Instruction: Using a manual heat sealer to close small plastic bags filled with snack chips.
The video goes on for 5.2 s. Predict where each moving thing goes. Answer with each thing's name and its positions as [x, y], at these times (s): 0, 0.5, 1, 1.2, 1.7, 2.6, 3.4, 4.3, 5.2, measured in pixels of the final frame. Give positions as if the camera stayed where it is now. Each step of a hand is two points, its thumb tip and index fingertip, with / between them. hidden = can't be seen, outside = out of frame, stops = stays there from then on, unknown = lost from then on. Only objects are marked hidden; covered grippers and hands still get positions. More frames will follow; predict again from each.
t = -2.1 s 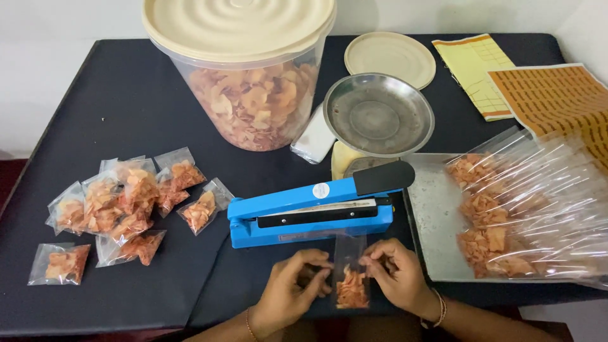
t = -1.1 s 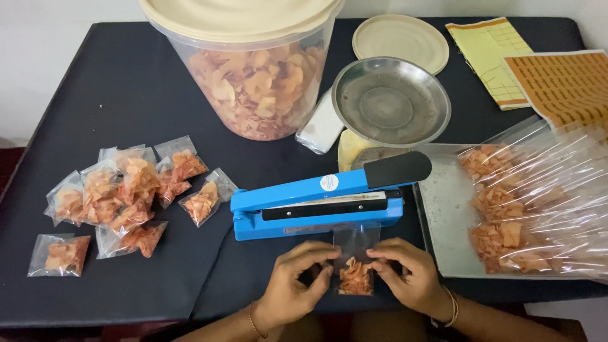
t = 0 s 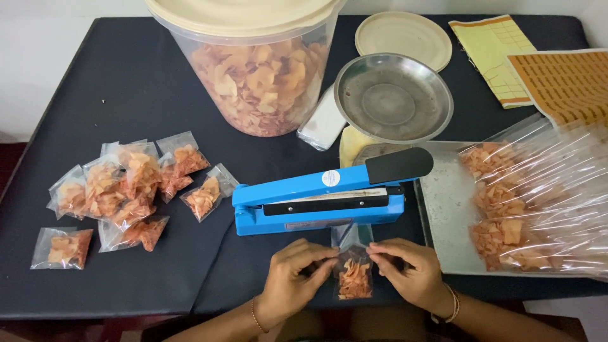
small clear bag of chips: [353, 265] [352, 265] [352, 265] [353, 267] [352, 274] [344, 268] [348, 256] [326, 224] [329, 220]
left hand: [335, 263]/[338, 251] [335, 261]/[336, 253] [332, 259]/[335, 255] [334, 263]/[335, 258] [333, 260]/[329, 258] [327, 249]/[318, 251] [348, 278]/[339, 248] [324, 253]/[336, 238] [325, 245]/[338, 229]
right hand: [373, 258]/[370, 248] [372, 261]/[371, 253] [372, 258]/[370, 253] [375, 258]/[373, 254] [373, 260]/[376, 254] [365, 266]/[362, 260] [369, 252]/[366, 244] [339, 224]/[337, 204] [362, 241]/[360, 224]

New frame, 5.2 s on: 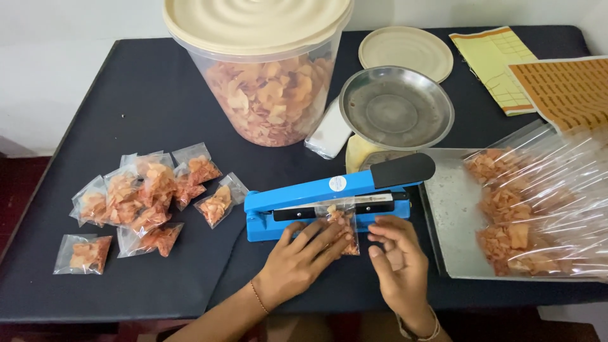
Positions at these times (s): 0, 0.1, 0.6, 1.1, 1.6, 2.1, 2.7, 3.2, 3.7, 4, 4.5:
left hand: [335, 251]/[348, 234] [336, 249]/[349, 234] [337, 247]/[351, 234] [338, 250]/[350, 234] [337, 254]/[349, 239] [337, 257]/[351, 245] [337, 267]/[357, 247] [337, 266]/[357, 247] [336, 265]/[356, 247] [338, 260]/[356, 246] [338, 257]/[354, 247]
right hand: [372, 247]/[369, 230] [381, 248]/[378, 235] [363, 167]/[365, 151] [356, 171]/[362, 176] [362, 175]/[365, 182] [353, 180]/[360, 176] [354, 177]/[361, 176] [355, 177]/[361, 176] [356, 176]/[362, 172] stops

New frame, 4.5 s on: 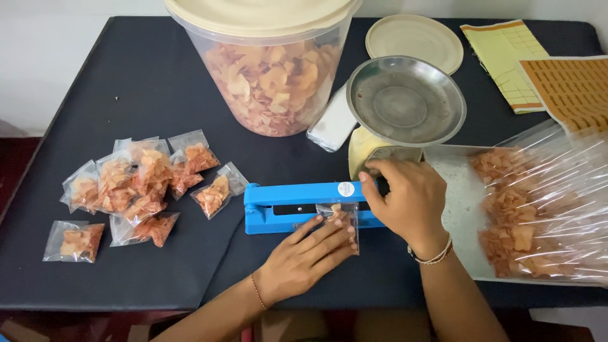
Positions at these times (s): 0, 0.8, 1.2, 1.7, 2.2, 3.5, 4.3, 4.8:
left hand: [338, 254]/[356, 244] [338, 248]/[341, 243] [336, 251]/[341, 242] [332, 267]/[343, 254] [329, 274]/[328, 264] [323, 244]/[321, 214] [332, 252]/[327, 208] [333, 252]/[330, 208]
right hand: [366, 171]/[368, 167] [397, 209]/[393, 200] [356, 239]/[348, 235] [348, 230]/[340, 229] [328, 236]/[330, 227] [342, 227]/[348, 230] [341, 243]/[357, 235] [329, 264]/[337, 232]

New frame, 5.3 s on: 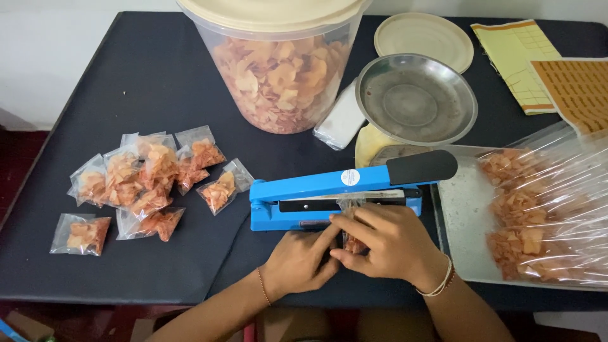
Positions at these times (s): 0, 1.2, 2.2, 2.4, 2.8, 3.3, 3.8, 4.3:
small clear bag of chips: [353, 226] [342, 234] [347, 229] stops
left hand: [338, 254]/[344, 217] [343, 266]/[336, 244] [343, 263]/[340, 232] stops
right hand: [333, 249]/[334, 218] [345, 225]/[357, 222] [410, 225]/[409, 220] [401, 216]/[401, 188] [398, 187]/[394, 189] [383, 184]/[380, 181] [381, 184]/[381, 188] [396, 194]/[381, 182]

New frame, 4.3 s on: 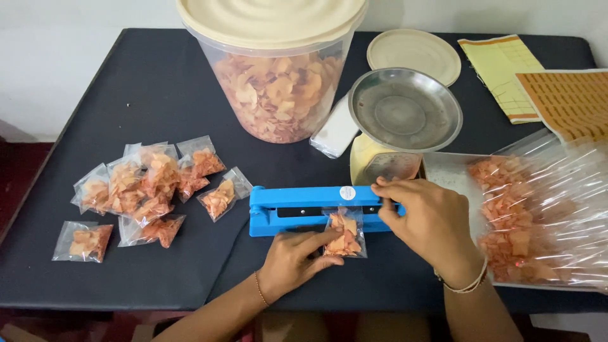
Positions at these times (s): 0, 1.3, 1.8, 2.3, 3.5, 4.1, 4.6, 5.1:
small clear bag of chips: [343, 233] [344, 232] [345, 232] [345, 230] [343, 225] [343, 227] [353, 224] [358, 224]
left hand: [341, 262]/[338, 233] [340, 262]/[324, 211] [342, 262]/[327, 215] [342, 262]/[328, 216] [343, 264]/[333, 212] stops
right hand: [388, 197]/[374, 186] [407, 188]/[379, 187] [384, 188]/[398, 207] [399, 197]/[380, 180] [354, 247]/[345, 228] [350, 258]/[337, 226] [357, 256]/[360, 237] [356, 258]/[365, 238]

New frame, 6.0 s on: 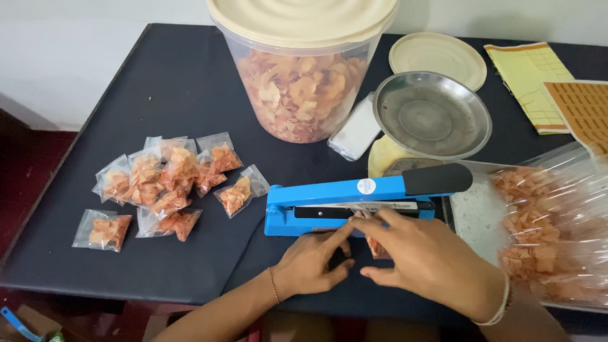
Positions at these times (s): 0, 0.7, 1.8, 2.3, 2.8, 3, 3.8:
small clear bag of chips: [375, 235] [377, 230] [375, 239] [378, 235] [386, 250] [376, 261] [340, 272]
left hand: [350, 266]/[357, 216] [351, 265]/[357, 212] [352, 267]/[363, 230] [352, 269]/[367, 228] [351, 267]/[365, 226] [352, 260]/[360, 224] [341, 251]/[345, 257]
right hand: [366, 274]/[352, 228] [368, 270]/[381, 238] [386, 290]/[381, 248] [364, 296]/[360, 244] [374, 296]/[388, 259] [390, 324]/[363, 257] [363, 264]/[368, 258]

